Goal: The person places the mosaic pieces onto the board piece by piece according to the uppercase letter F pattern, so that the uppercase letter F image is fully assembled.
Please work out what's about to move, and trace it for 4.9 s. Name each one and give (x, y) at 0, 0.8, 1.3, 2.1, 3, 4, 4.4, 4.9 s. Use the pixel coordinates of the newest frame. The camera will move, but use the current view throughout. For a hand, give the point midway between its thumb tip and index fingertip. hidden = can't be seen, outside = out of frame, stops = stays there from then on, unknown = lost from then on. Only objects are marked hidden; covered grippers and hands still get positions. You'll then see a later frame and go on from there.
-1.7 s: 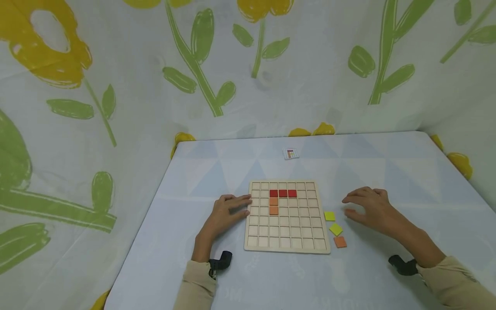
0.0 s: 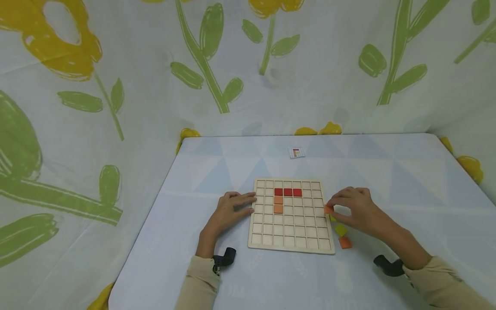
orange square mosaic tile: (329, 209) (310, 211) (297, 213) (283, 215) (278, 218) stops
right hand: (328, 214) (310, 215) (296, 217) (281, 220) (276, 222) (307, 217) (319, 219) (331, 226)

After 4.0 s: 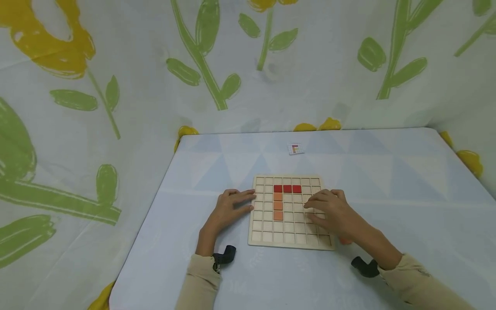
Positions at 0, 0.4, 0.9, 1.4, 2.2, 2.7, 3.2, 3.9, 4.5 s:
orange square mosaic tile: (345, 240) (345, 240) (345, 240) (345, 240) (345, 239) (339, 232) (330, 227) (315, 221) (300, 221)
right hand: (306, 214) (319, 216) (331, 223) (338, 232) (344, 242) (339, 236) (329, 231) (315, 226) (300, 225)

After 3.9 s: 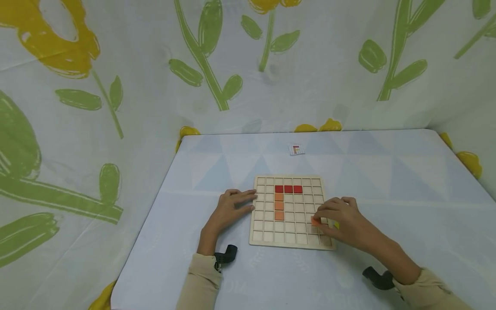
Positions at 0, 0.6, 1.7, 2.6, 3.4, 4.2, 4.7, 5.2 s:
orange square mosaic tile: (315, 221) (301, 220) (282, 223) stops
right hand: (316, 226) (301, 225) (280, 227) (278, 229) (292, 223) (316, 217) (326, 215) (333, 215)

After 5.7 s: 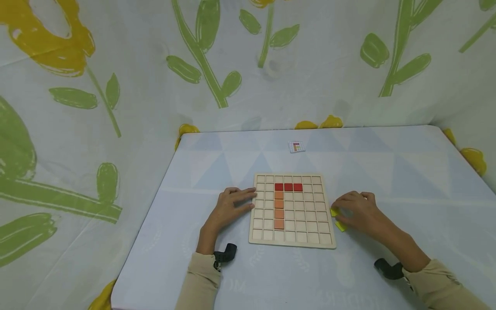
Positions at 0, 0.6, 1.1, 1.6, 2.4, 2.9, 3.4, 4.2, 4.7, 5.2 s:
yellow square mosaic tile: (334, 212) (330, 208) (322, 207) (312, 204) (295, 203) (289, 204) stops
right hand: (334, 214) (331, 211) (322, 209) (312, 207) (294, 207) (289, 207) (288, 208) (302, 208) (321, 214) (334, 219)

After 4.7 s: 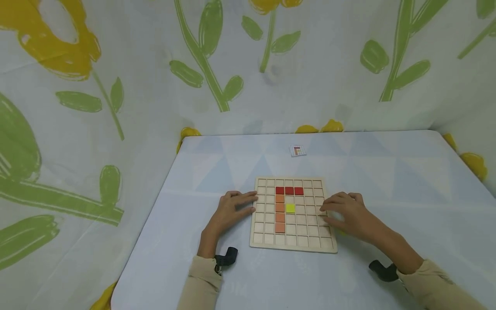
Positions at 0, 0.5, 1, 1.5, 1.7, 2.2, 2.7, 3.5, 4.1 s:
yellow square mosaic tile: (341, 231) (341, 231) (343, 230) (339, 220) (334, 215) (322, 209) (312, 206) (301, 206) (299, 208)
right hand: (322, 217) (335, 223) (343, 232) (341, 224) (337, 219) (324, 211) (313, 209) (302, 209) (301, 210)

